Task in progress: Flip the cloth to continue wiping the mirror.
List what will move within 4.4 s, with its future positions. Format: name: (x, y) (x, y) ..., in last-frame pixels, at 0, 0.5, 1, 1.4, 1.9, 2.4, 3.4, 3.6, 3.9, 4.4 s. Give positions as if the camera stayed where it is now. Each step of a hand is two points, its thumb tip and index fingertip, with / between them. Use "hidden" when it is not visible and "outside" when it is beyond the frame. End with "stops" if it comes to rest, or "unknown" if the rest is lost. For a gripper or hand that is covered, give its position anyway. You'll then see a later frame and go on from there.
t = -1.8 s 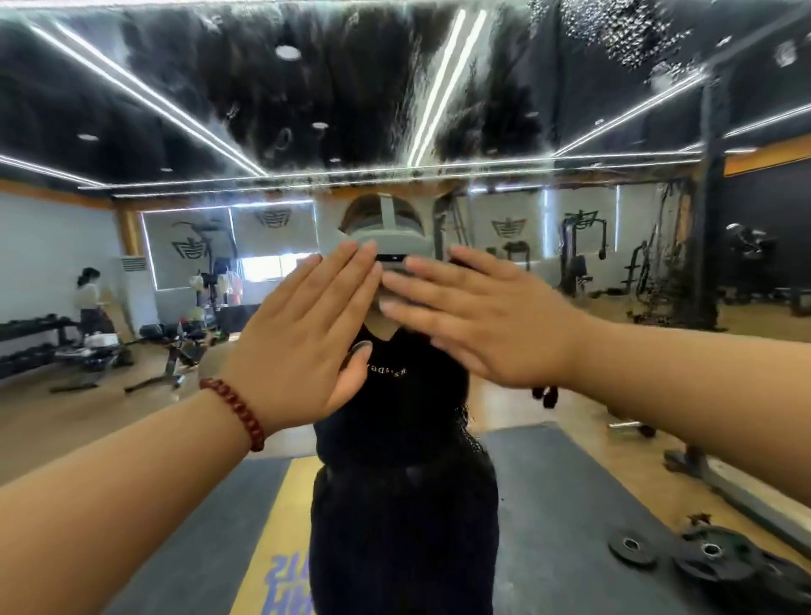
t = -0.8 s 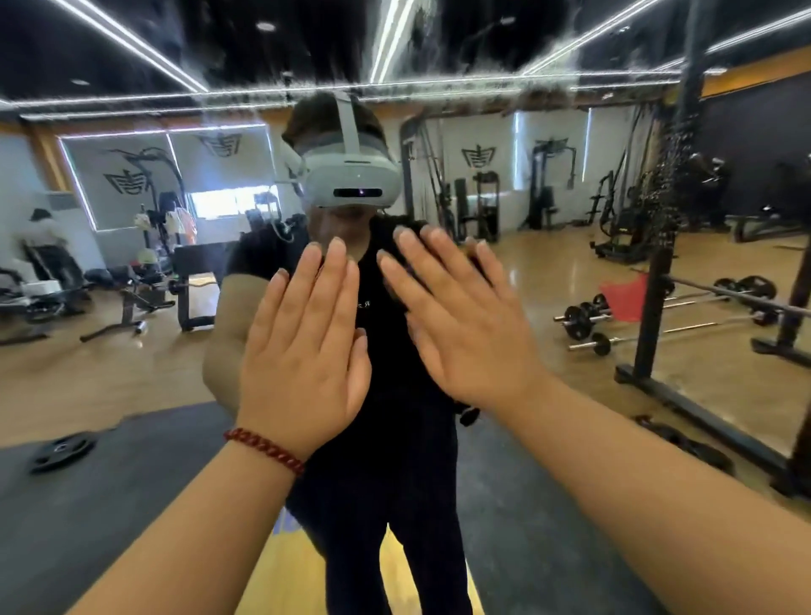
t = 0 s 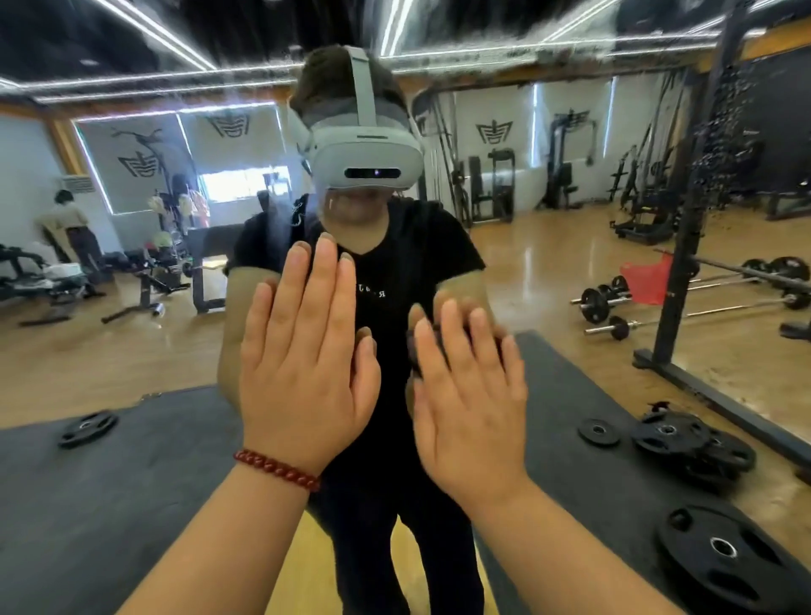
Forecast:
dark gray cloth with yellow patch: (444, 374) (395, 405) (357, 462) (285, 531) outside outside outside outside outside outside
left hand: (355, 322)/(334, 248) (326, 431)/(284, 375) (257, 569)/(215, 510) outside/(201, 577) outside outside outside outside outside outside
right hand: (423, 371)/(427, 307) (367, 413)/(334, 369) (327, 469)/(295, 431) (271, 539)/(236, 510) outside/(238, 599) outside outside outside outside outside

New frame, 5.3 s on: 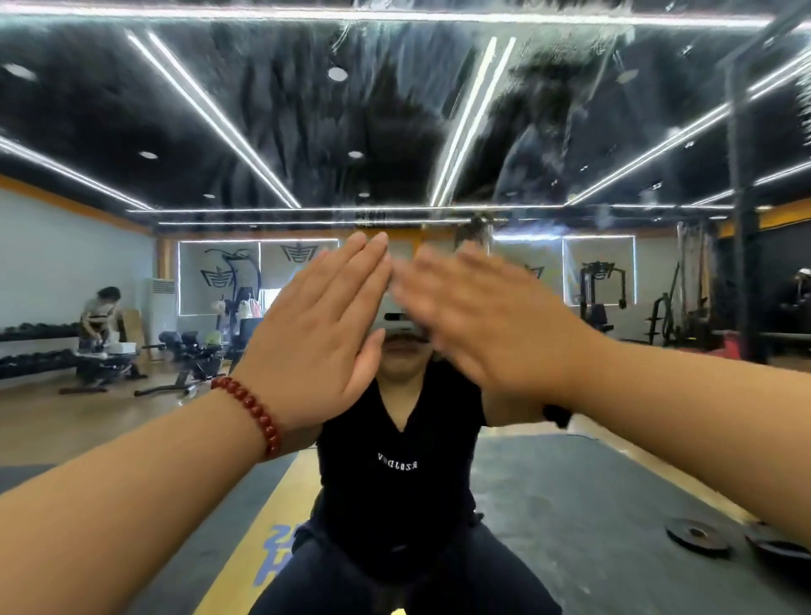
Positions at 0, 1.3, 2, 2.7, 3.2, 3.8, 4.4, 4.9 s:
dark gray cloth with yellow patch: (513, 361) (441, 400) (419, 547) outside outside outside outside outside
left hand: (382, 321)/(380, 250) (334, 457)/(329, 376) outside/(309, 534) outside outside outside outside outside
right hand: (436, 330)/(397, 282) (396, 394)/(370, 336) (396, 536)/(365, 477) outside/(373, 587) outside outside outside outside

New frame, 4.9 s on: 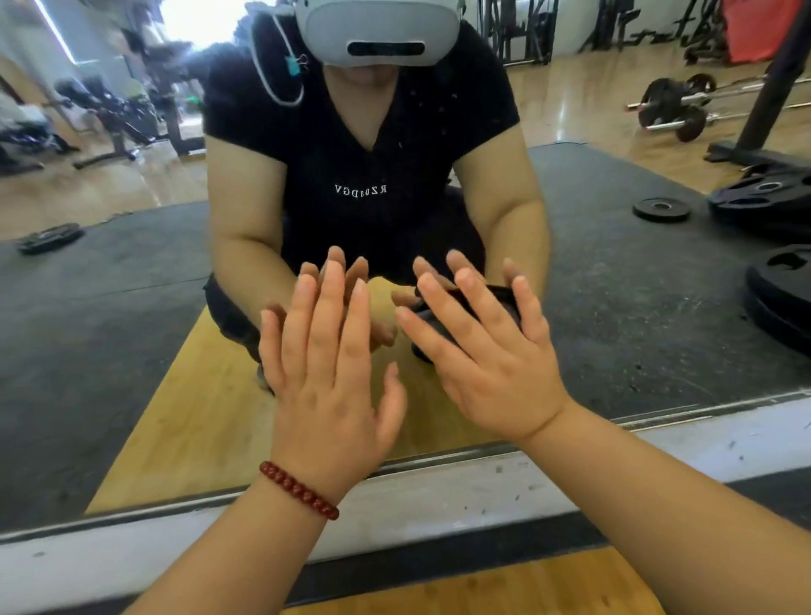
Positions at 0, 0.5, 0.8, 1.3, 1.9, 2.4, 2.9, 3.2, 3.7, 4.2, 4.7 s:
dark gray cloth with yellow patch: (471, 317) (469, 250) (420, 62) (525, 39) outside outside hidden hidden hidden hidden hidden
left hand: (388, 352)/(350, 275) (330, 211)/(290, 80) (314, 164)/(265, 1) (289, 73)/outside outside unknown
right hand: (440, 328)/(408, 285) (440, 267)/(403, 200) (381, 38)/outside (401, 86)/(322, 35) (414, 7)/outside unknown

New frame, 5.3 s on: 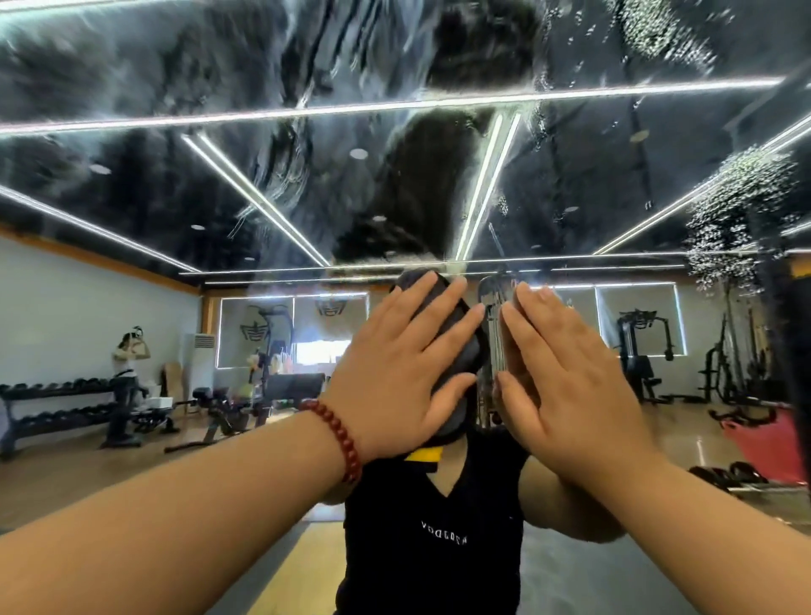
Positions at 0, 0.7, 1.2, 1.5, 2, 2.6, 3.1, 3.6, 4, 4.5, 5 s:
dark gray cloth with yellow patch: (433, 355) (399, 199) (417, 168) (449, 191) (437, 152) (498, 212) (550, 288) (543, 308) (507, 324) (506, 350) (556, 419)
left hand: (468, 373)/(469, 308) (451, 185)/(398, 126) (462, 159)/(451, 102) (501, 192)/(509, 145) (479, 134)/(485, 95) (551, 219)/(554, 175) (578, 321)/(588, 271) (573, 354)/(581, 301) (537, 360)/(540, 302) (541, 392)/(536, 324) (589, 471)/(593, 397)
right hand: (503, 369)/(508, 303) (522, 263)/(532, 205) (523, 265)/(535, 206) (534, 262)/(553, 206) (550, 251)/(579, 185) (604, 301)/(620, 226) (613, 302)/(626, 236) (615, 317)/(626, 249) (584, 365)/(619, 293) (591, 385)/(616, 316) (625, 446)/(636, 378)

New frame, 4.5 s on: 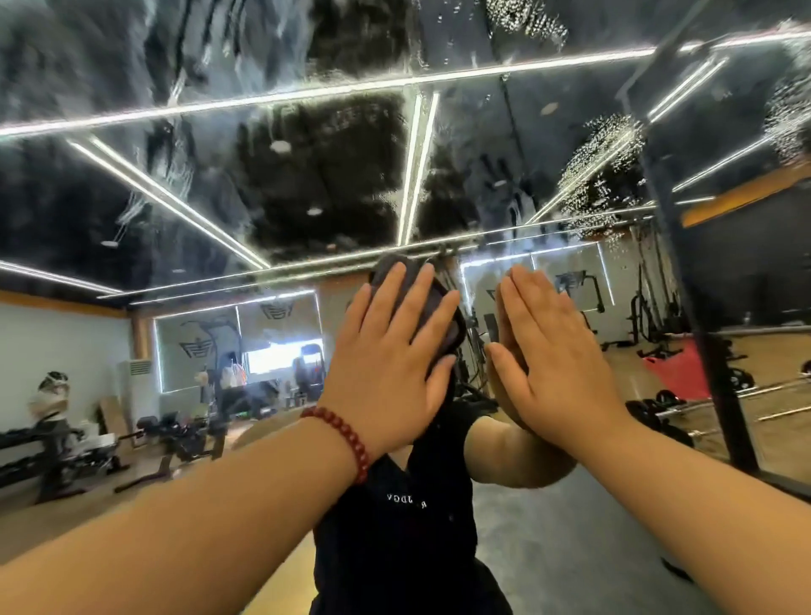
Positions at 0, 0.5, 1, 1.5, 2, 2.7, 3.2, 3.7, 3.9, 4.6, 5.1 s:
dark gray cloth with yellow patch: (413, 320) (466, 374) (470, 417) (452, 422) (432, 420) (487, 579) outside outside outside outside outside
left hand: (446, 352)/(438, 292) (496, 414)/(496, 350) (483, 470)/(499, 405) (478, 463)/(479, 395) (463, 455)/(464, 388) outside/(536, 575) outside outside outside outside outside
right hand: (490, 339)/(505, 274) (524, 387)/(527, 326) (541, 459)/(545, 394) (551, 491)/(549, 425) (562, 560)/(562, 485) outside/(579, 570) outside outside outside outside outside

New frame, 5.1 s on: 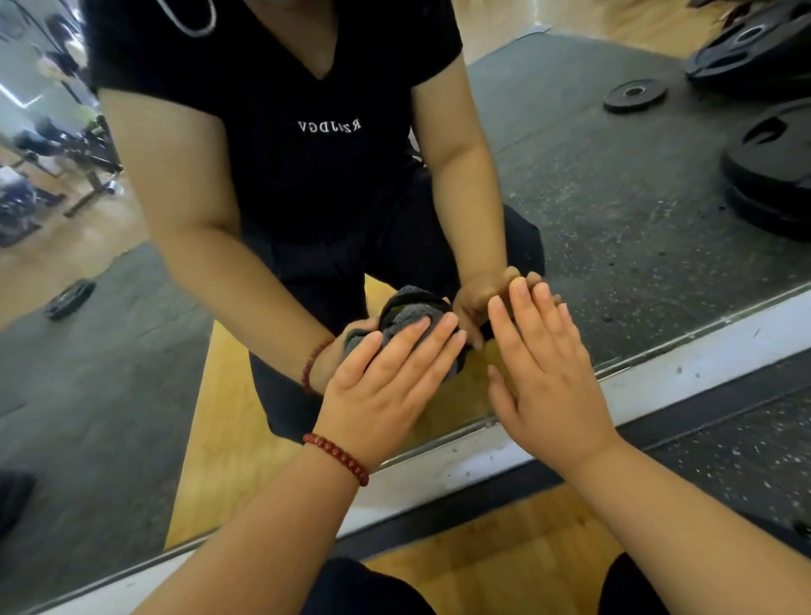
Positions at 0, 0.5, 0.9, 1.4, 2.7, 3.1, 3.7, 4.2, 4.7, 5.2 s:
dark gray cloth with yellow patch: (408, 330) (372, 274) outside hidden hidden hidden hidden hidden hidden hidden
left hand: (420, 367)/(456, 328) (403, 312)/(429, 255) (343, 71)/outside unknown
right hand: (496, 359)/(500, 289) (492, 370)/(494, 298) (470, 239)/(461, 138) unknown

